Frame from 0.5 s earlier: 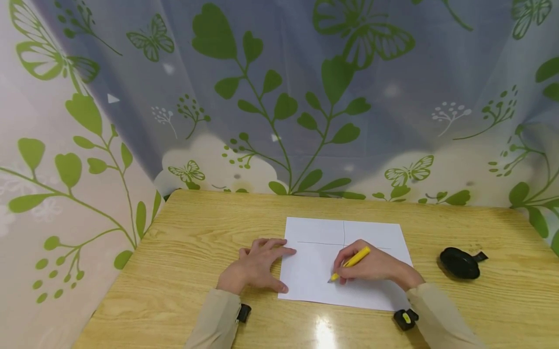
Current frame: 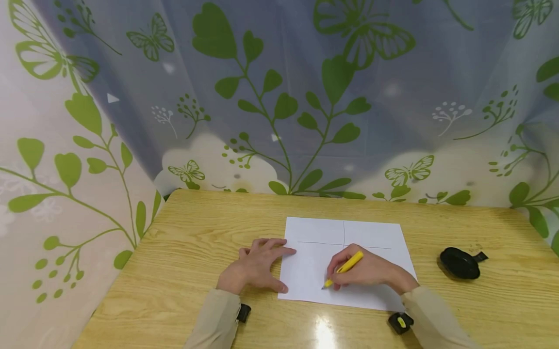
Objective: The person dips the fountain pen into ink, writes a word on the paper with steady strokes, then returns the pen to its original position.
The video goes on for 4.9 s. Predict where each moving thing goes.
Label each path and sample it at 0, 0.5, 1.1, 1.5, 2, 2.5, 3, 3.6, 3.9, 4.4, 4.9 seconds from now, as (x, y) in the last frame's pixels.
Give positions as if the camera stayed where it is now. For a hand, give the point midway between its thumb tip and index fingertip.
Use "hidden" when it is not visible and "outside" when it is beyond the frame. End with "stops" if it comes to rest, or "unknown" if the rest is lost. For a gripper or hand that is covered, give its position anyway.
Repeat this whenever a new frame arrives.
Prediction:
yellow fountain pen: (344, 269) (338, 273) (343, 266) (370, 245) (368, 245) (368, 244) (370, 247) (374, 251) (376, 254) (380, 258) (385, 262)
right hand: (328, 275) (322, 280) (326, 270) (349, 244) (351, 242) (350, 242) (351, 245) (354, 249) (355, 252) (358, 257) (363, 262)

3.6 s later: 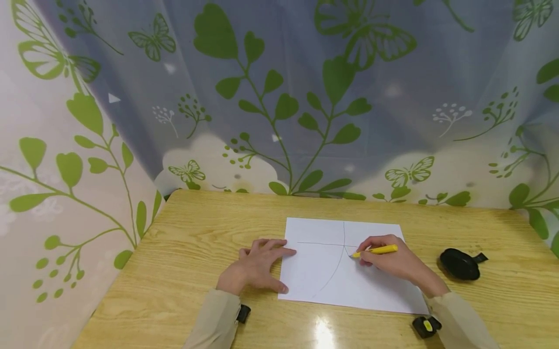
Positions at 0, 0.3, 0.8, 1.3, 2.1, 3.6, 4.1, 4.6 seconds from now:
yellow fountain pen: (374, 252) (377, 255) (380, 258) (385, 263) (393, 274) (410, 289) (426, 271) (425, 259)
right hand: (354, 250) (355, 253) (358, 257) (363, 263) (371, 273) (386, 288) (397, 263) (412, 248)

